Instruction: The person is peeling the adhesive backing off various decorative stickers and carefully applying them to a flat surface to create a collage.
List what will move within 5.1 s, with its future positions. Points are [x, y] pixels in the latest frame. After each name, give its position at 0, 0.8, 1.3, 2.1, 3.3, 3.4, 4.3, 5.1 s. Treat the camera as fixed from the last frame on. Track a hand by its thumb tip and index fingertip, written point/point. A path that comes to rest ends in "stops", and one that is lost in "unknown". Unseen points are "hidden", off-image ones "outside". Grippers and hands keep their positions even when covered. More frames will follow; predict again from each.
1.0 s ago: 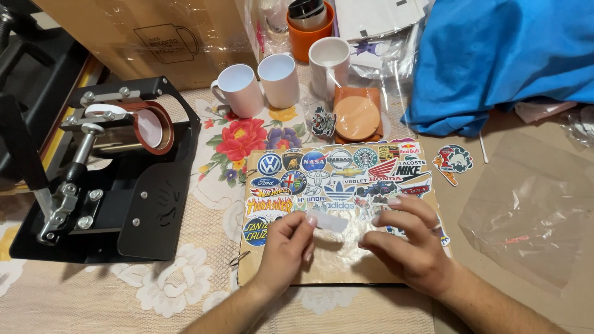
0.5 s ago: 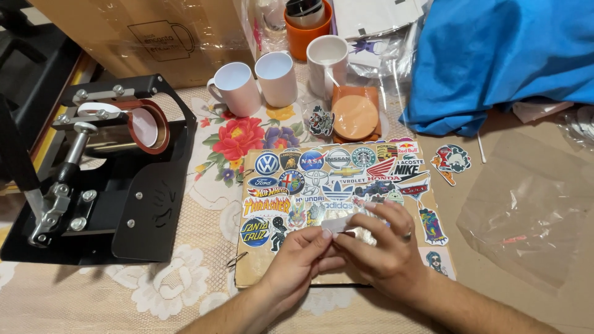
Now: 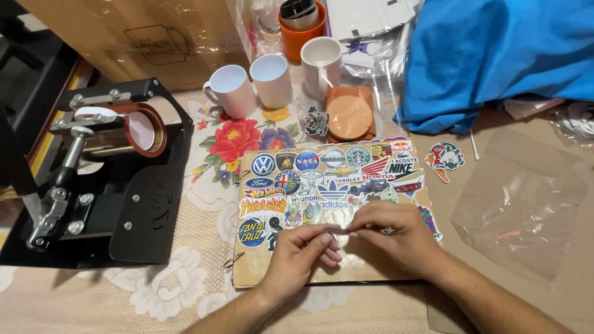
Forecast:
rounded die-cut sticker with white backing: hidden [390, 227] [390, 231] [349, 247] [329, 232] [329, 231] [335, 236] [328, 234]
left hand: [331, 237]/[342, 228] [260, 191]/[270, 181] [282, 200]/[286, 189] [313, 224]/[336, 233] [321, 230]/[309, 255] [321, 230]/[312, 257] [328, 238]/[317, 267] [320, 229]/[310, 258]
right hand: [353, 230]/[349, 231] [398, 235]/[400, 213] [396, 235]/[399, 226] [369, 257]/[361, 260] [354, 257]/[351, 253] [353, 260]/[347, 256] [342, 261]/[346, 255] [345, 248]/[358, 260]

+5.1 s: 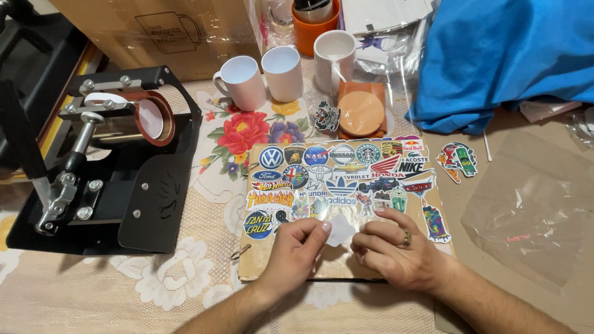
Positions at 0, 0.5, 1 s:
left hand: [330, 225]/[320, 254] [334, 229]/[325, 260] [339, 232]/[332, 255]

